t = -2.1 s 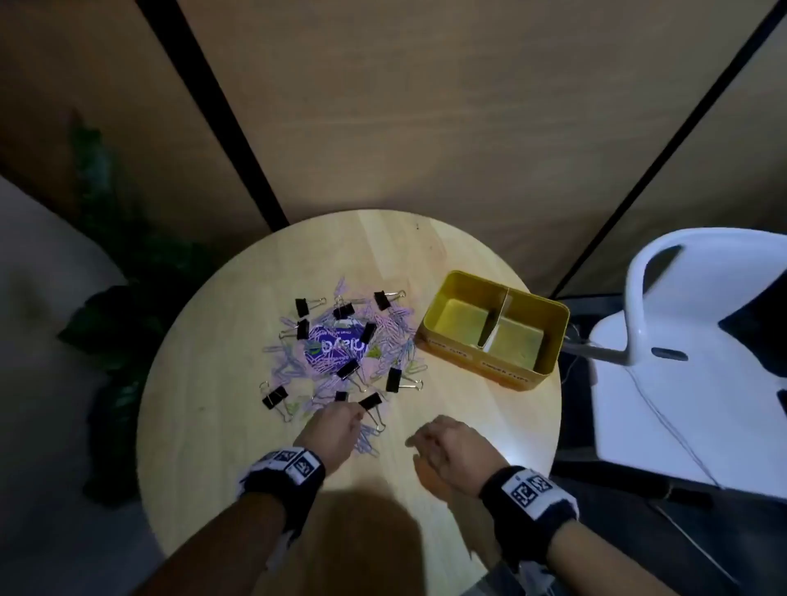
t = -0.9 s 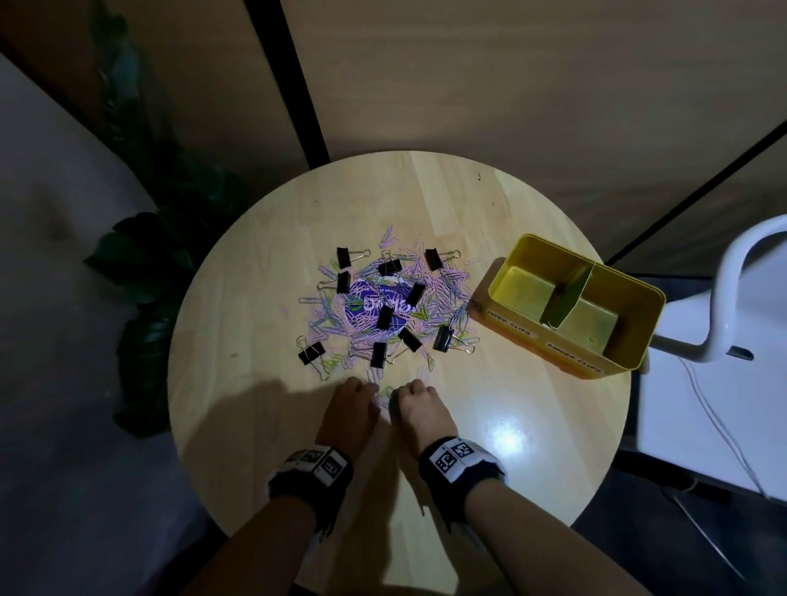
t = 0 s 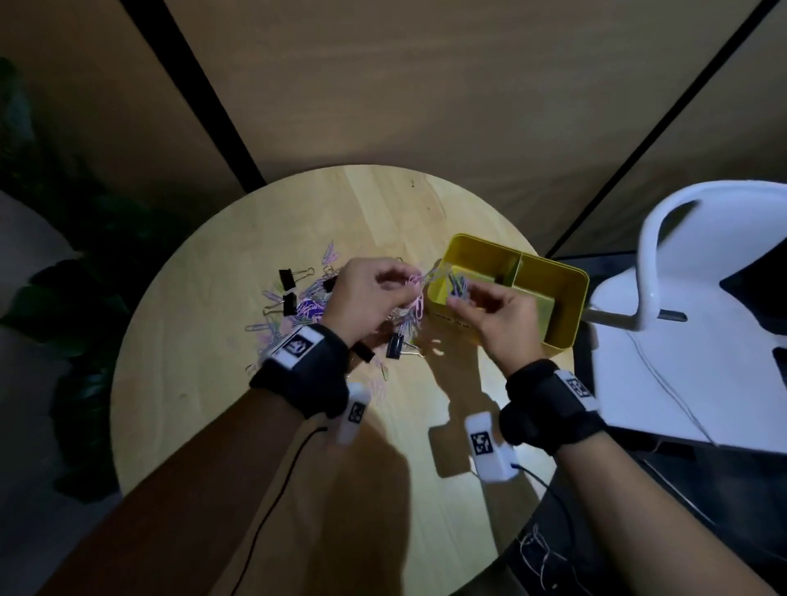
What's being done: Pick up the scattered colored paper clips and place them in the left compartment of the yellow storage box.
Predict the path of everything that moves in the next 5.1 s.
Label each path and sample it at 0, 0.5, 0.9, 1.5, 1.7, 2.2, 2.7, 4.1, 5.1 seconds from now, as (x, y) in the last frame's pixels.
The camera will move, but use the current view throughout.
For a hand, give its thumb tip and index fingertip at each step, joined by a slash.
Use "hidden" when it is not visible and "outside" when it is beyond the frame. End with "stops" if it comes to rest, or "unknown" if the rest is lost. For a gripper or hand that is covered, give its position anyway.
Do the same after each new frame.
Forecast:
black binder clip: (333, 373) (333, 373) (333, 373) (332, 375) (296, 345) (292, 330) stops
black binder clip: (363, 351) (363, 351) (363, 351) (354, 359) (351, 361) (356, 369) (361, 326) (367, 331) (367, 331)
bunch of colored paper clips: (440, 283) (453, 292) (454, 287) (454, 287) (454, 287) (454, 287) (454, 287) (454, 287) hidden
bunch of colored paper clips: hidden hidden hidden hidden hidden hidden (331, 377) (359, 355) (452, 283)
left hand: (418, 290)/(420, 275) (451, 281)/(455, 271) (334, 340)/(343, 338) (331, 388)/(328, 367) (296, 358)/(295, 332) (306, 354)/(313, 350) (301, 395)/(306, 385) (295, 377)/(296, 363) (439, 281)/(440, 268)
right hand: (449, 300)/(459, 279) (465, 273)/(476, 261) (396, 352)/(389, 343) (361, 366)/(356, 351) (350, 362)/(360, 359) (355, 376)/(365, 376) (365, 344)/(367, 342) (359, 366)/(356, 352) (468, 289)/(462, 266)

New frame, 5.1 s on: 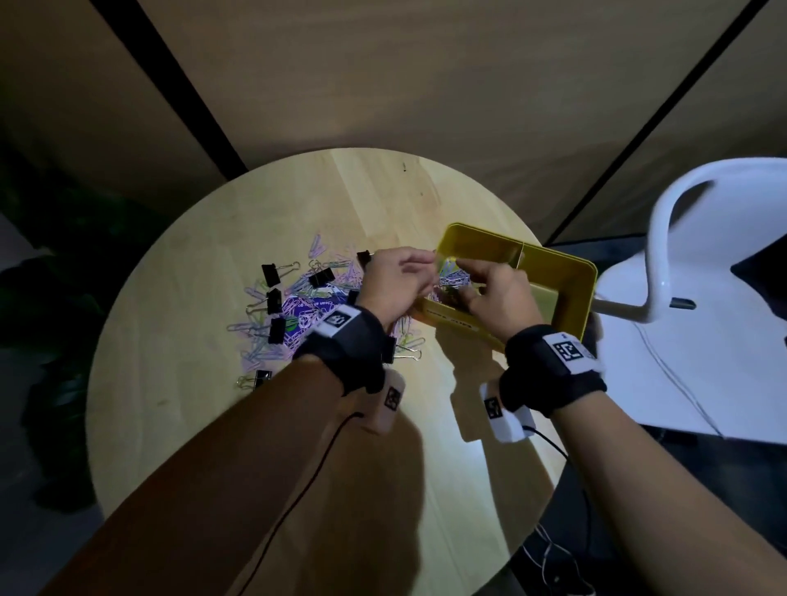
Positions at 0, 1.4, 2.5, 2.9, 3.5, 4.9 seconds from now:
bunch of colored paper clips: hidden (292, 380) (316, 387) (321, 393) (436, 272) (450, 282)
left hand: (433, 276)/(434, 262) (220, 374)/(230, 349) (311, 414)/(316, 398) (311, 396)/(319, 391) (423, 272)/(415, 244) (329, 428)/(314, 436)
right hand: (465, 285)/(459, 259) (316, 434)/(336, 376) (321, 413)/(324, 406) (336, 394)/(344, 399) (437, 274)/(444, 279) (383, 403)/(383, 405)

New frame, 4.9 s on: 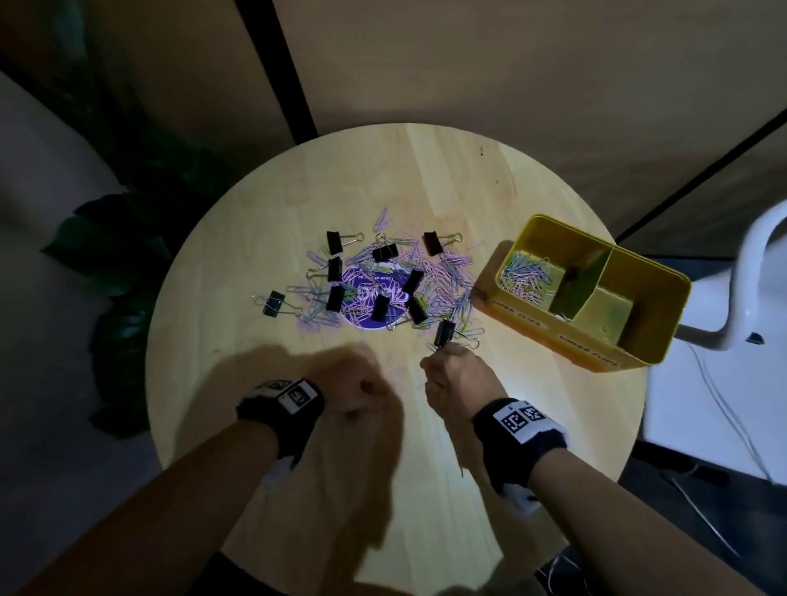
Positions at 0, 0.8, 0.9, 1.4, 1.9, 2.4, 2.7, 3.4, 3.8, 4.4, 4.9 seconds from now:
black binder clip: (416, 310) (416, 310) (416, 310) (416, 310) (416, 310) (416, 310) (416, 310) hidden hidden hidden (411, 327)
bunch of colored paper clips: hidden (383, 367) (386, 367) (391, 373) (393, 370) (394, 367) (395, 365) (540, 267) (529, 273) (528, 279) hidden
left hand: (378, 402)/(364, 408) (355, 374)/(368, 341) (366, 377)/(381, 347) (384, 385)/(399, 347) (380, 379)/(375, 384) (372, 385)/(377, 401) (388, 365)/(380, 369) (540, 271)/(529, 275) (519, 258)/(529, 253) (386, 327)/(386, 291) (368, 324)/(372, 302)
right hand: (436, 386)/(436, 389) (393, 405)/(407, 382) (397, 385)/(399, 373) (390, 390)/(402, 366) (394, 371)/(396, 368) (404, 373)/(401, 365) (415, 365)/(414, 364) (557, 266)/(565, 272) (545, 275)/(549, 265) (420, 323)/(406, 301) (410, 329)/(411, 327)

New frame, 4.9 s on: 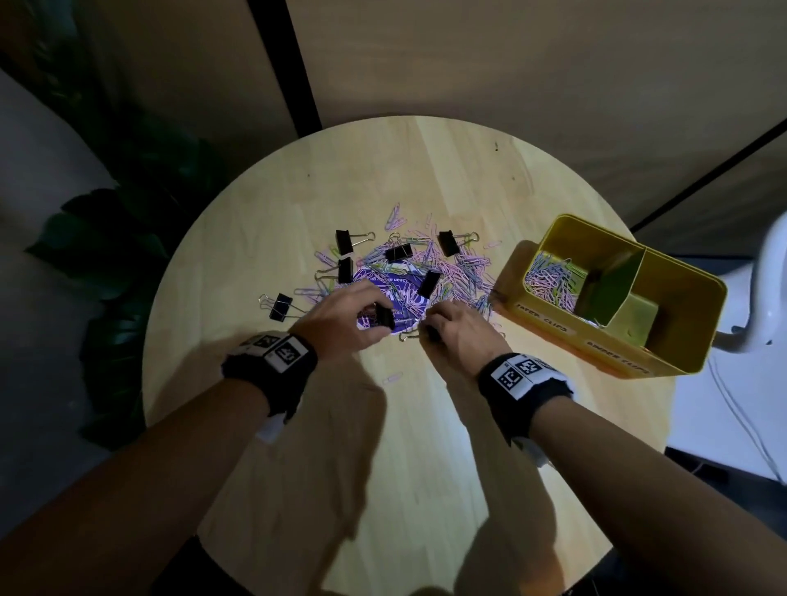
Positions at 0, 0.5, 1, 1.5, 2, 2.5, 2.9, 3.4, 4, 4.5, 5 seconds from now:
black binder clip: (429, 332) (467, 268) (460, 274) stops
black binder clip: (384, 317) (348, 275) (345, 260) stops
bunch of colored paper clips: hidden hidden hidden (470, 317) (452, 339) (409, 353) (401, 357) (413, 339) (565, 253) (555, 267) (557, 283)
left hand: (387, 330)/(390, 306) (349, 284)/(353, 269) (393, 349)/(412, 333) (446, 352)/(448, 331) (430, 372)/(447, 356) (403, 374)/(398, 355) (386, 374)/(395, 357) (392, 346)/(395, 326) (552, 266)/(558, 250) (554, 261)/(565, 250) (371, 399)/(362, 409)
right hand: (430, 335)/(429, 332) (449, 310)/(460, 270) (465, 340)/(468, 328) (488, 344)/(484, 331) (498, 350)/(497, 343) (424, 376)/(432, 347) (421, 361)/(412, 358) (451, 345)/(450, 338) (613, 245)/(610, 238) (584, 266)/(575, 250) (461, 388)/(453, 388)

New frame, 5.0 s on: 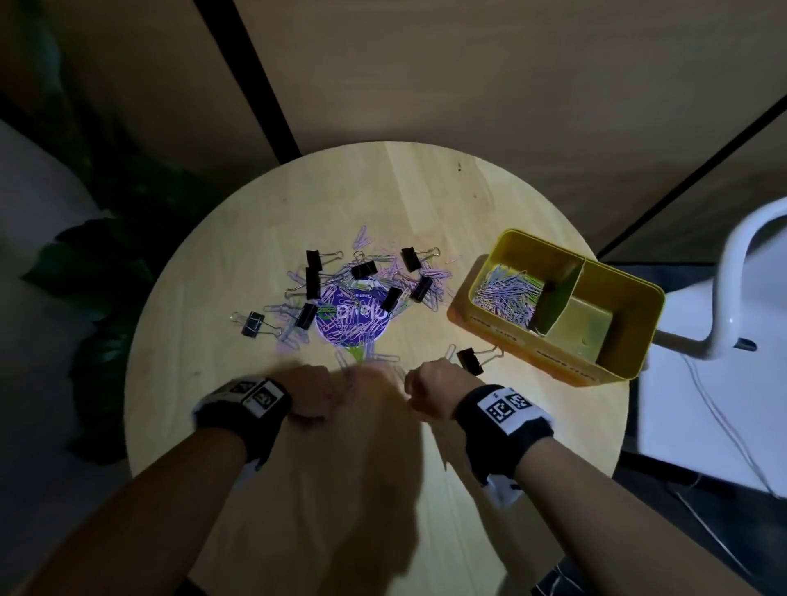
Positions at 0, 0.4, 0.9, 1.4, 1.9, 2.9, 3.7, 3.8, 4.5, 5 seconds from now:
bunch of colored paper clips: hidden (366, 337) (379, 350) (379, 353) (377, 351) (528, 261) (507, 295) hidden hidden hidden
bunch of colored paper clips: hidden hidden hidden hidden hidden hidden hidden (380, 342) (371, 354) (372, 357)
left hand: (330, 410)/(322, 420) (354, 362)/(348, 351) (366, 373)/(374, 339) (361, 370)/(381, 352) (352, 351)/(365, 342) (522, 264)/(528, 255) (374, 343)/(372, 337) (368, 362)/(375, 352) (361, 378)/(366, 372) (355, 362)/(357, 351)
right hand: (417, 399)/(411, 398) (414, 375)/(423, 357) (380, 392)/(410, 363) (394, 360)/(389, 360) (395, 346)/(394, 341) (544, 242)/(551, 231) (399, 341)/(402, 335) (391, 354)/(402, 341) (377, 370)/(377, 368) (385, 360)/(388, 368)

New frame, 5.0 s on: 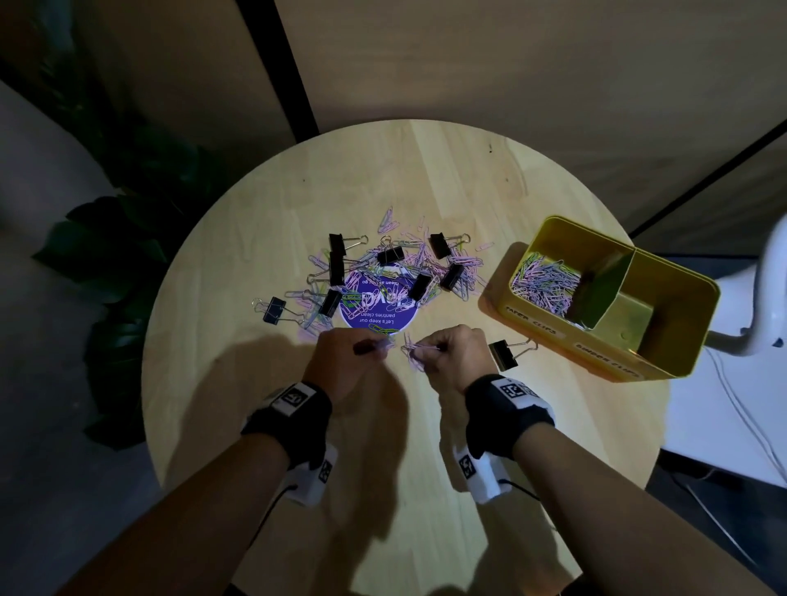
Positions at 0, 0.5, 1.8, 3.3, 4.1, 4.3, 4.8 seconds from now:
bunch of colored paper clips: (401, 348) (537, 272) (551, 287) hidden hidden hidden hidden
left hand: (385, 352)/(386, 341) (518, 289)/(521, 269) (404, 363)/(398, 372) (381, 366)/(397, 325) (373, 358)/(377, 361) (362, 360)/(366, 361) (363, 369)/(371, 362)
right hand: (415, 351)/(418, 359) (564, 260)/(565, 248) (441, 338)/(440, 339) (395, 375)/(395, 360) (388, 356)/(398, 357) (402, 356)/(402, 356) (403, 366)/(400, 361)

